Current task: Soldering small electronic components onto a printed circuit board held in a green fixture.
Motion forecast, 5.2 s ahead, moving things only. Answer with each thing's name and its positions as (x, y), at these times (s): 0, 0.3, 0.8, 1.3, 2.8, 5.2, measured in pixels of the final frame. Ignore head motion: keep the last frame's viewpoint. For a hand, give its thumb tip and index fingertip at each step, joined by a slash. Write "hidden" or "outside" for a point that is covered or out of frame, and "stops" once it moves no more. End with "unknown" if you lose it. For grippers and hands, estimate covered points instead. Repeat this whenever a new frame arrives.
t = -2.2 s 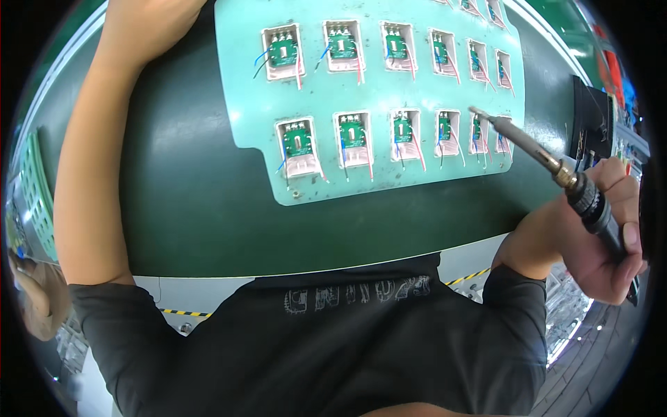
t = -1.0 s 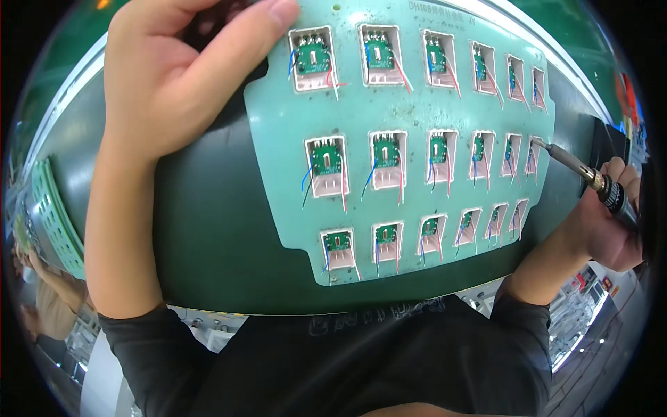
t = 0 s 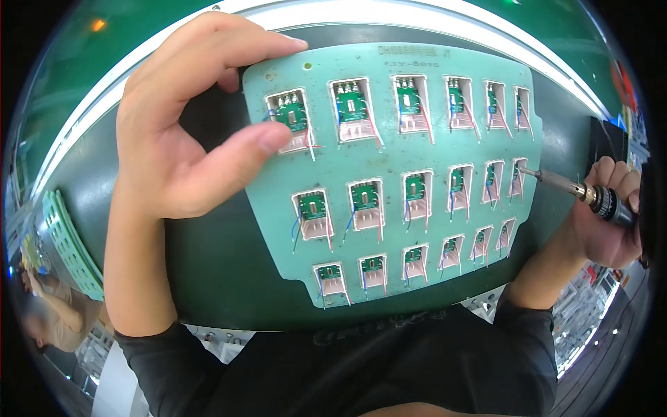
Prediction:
black soldering iron: (601, 201) (618, 176) (603, 98) (590, 72) (593, 77) (496, 283)
green fixture cover plate: (394, 186) (394, 186) (381, 113) (392, 94) (66, 207) (66, 207)
cream tray of circuit boards: hidden hidden hidden (414, 233) (441, 161) (506, 109)
left hand: (271, 138)/(279, 46) (254, 28)/(278, 10) (205, 83)/(215, 137) (256, 175)/(303, 91) (359, 210)/(337, 157) unknown

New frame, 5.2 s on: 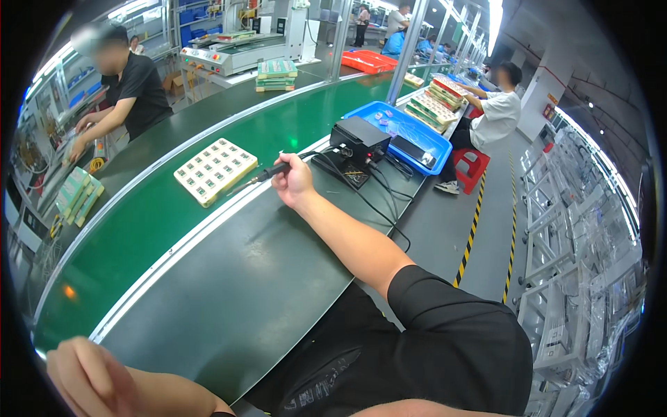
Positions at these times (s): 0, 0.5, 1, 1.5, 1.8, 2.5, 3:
black soldering iron: (267, 174) (271, 175) (260, 183) (255, 182) (257, 183) (272, 162) (293, 163)
green fixture with red base: hidden hidden hidden (147, 105) (147, 105) (194, 244) (191, 243)
right hand: (284, 154)/(282, 163) (285, 155)/(283, 164) (278, 158)/(277, 168) (271, 159)/(269, 169) (271, 159)/(271, 170) (291, 142)/(288, 152) (308, 141)/(307, 150)

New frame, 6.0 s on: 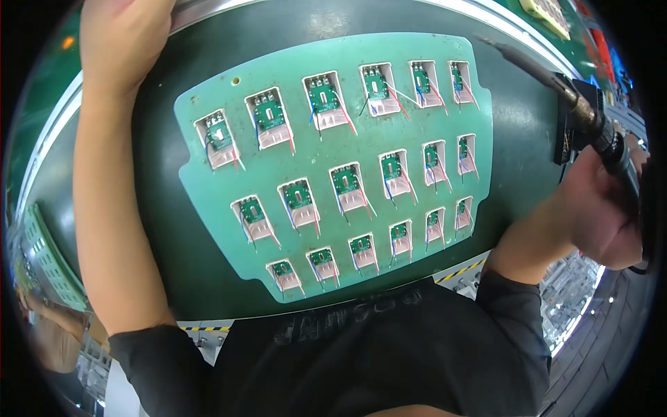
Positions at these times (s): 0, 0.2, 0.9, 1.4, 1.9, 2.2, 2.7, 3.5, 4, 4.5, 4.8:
black soldering iron: (603, 136) (585, 153) (589, 146) (565, 203) hidden hidden hidden hidden hidden hidden hidden

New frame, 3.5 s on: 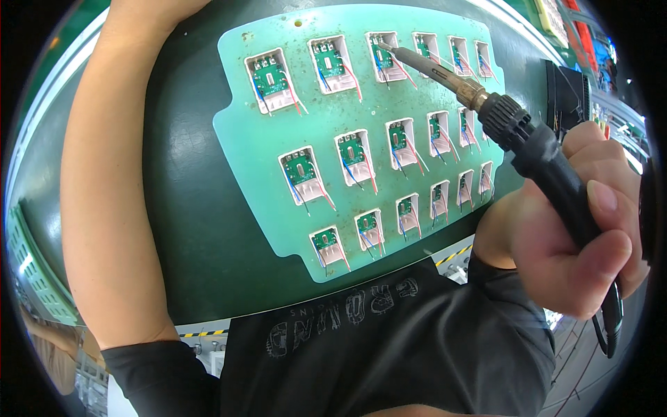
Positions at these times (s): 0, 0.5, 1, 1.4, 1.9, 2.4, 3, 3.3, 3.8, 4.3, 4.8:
black soldering iron: hidden hidden hidden hidden hidden (513, 141) (477, 118) (484, 124) (476, 116) (466, 117) (481, 132)

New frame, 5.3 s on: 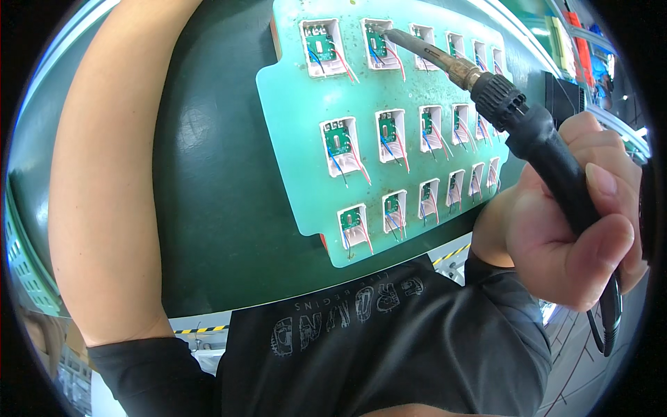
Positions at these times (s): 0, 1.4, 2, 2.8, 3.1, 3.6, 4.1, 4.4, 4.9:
black soldering iron: (500, 102) (510, 117) (513, 123) (469, 99) (479, 101) (479, 95) (496, 94) (478, 85) (511, 97)
right hand: (616, 271)/(608, 186) (596, 313)/(594, 247) (566, 401)/(578, 338) (577, 371)/(583, 266) (585, 356)/(585, 234) (598, 336)/(601, 223) (615, 301)/(600, 170) (626, 296)/(618, 197) unknown

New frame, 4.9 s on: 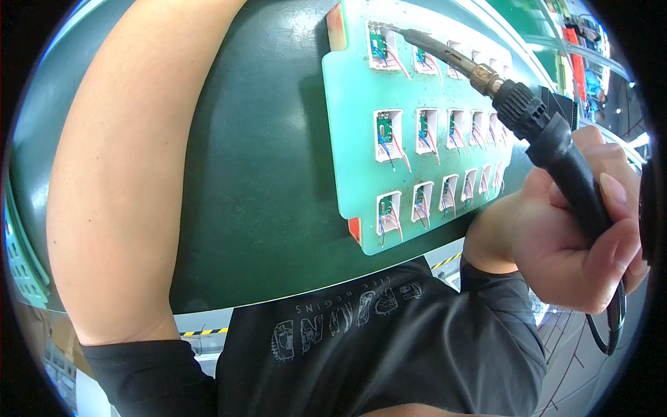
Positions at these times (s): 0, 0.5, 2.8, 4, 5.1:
black soldering iron: (522, 112) (490, 103) (548, 182) (480, 172) (492, 192)
right hand: (625, 254)/(602, 181) (627, 263)/(600, 197) (615, 253)/(606, 234) (567, 272)/(559, 230) (576, 277)/(568, 228)

